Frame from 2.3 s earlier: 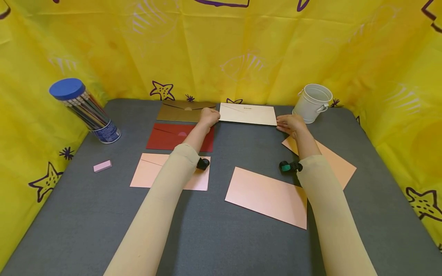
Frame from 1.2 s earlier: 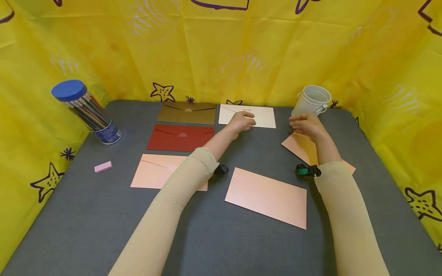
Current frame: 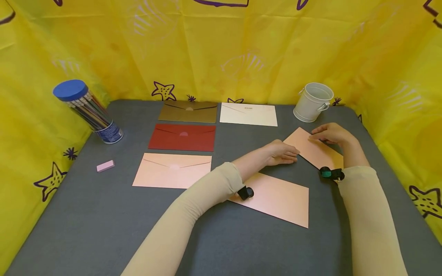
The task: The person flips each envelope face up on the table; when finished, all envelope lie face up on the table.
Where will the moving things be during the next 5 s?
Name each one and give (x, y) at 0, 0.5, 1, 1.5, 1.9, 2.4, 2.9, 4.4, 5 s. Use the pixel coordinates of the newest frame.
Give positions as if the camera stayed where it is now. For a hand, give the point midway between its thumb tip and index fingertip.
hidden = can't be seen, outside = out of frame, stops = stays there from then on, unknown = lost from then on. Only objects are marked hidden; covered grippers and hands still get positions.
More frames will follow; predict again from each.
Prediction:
peach envelope: (320, 154) (319, 155) (317, 153) (311, 144) (296, 141) (285, 140) (265, 133) (258, 124) (256, 125)
left hand: (297, 152) (303, 160) (302, 158) (276, 139) (269, 129) (258, 130) (237, 122) (222, 120) (222, 121)
right hand: (309, 134) (306, 136) (306, 134) (303, 123) (287, 121) (274, 121) (286, 122) (291, 129) (290, 128)

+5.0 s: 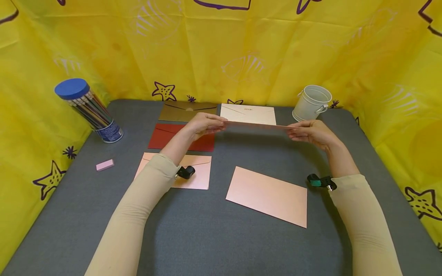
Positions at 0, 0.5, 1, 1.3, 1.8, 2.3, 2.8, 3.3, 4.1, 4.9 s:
peach envelope: (256, 126) (256, 133) (252, 138) stops
left hand: (223, 122) (222, 130) (217, 136) (217, 138) (216, 138) (216, 137) (218, 136) (224, 137) (247, 169) (242, 178)
right hand: (290, 129) (286, 133) (282, 136) (281, 137) (278, 138) (278, 139) (280, 139) (281, 140) (279, 156) (276, 175)

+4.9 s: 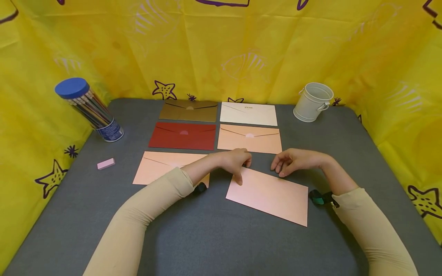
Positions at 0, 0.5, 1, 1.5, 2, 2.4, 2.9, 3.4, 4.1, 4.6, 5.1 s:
pink envelope: (268, 195) (267, 191) (266, 180) (267, 161) (258, 142) (258, 138) (258, 134) (263, 129) (258, 137) (253, 159) (251, 170)
left hand: (242, 177) (240, 176) (238, 165) (231, 149) (222, 136) (221, 131) (220, 133) (222, 128) (219, 132) (220, 143) (216, 156)
right hand: (276, 174) (279, 179) (280, 169) (282, 152) (289, 137) (291, 138) (294, 134) (299, 132) (292, 136) (283, 149) (280, 160)

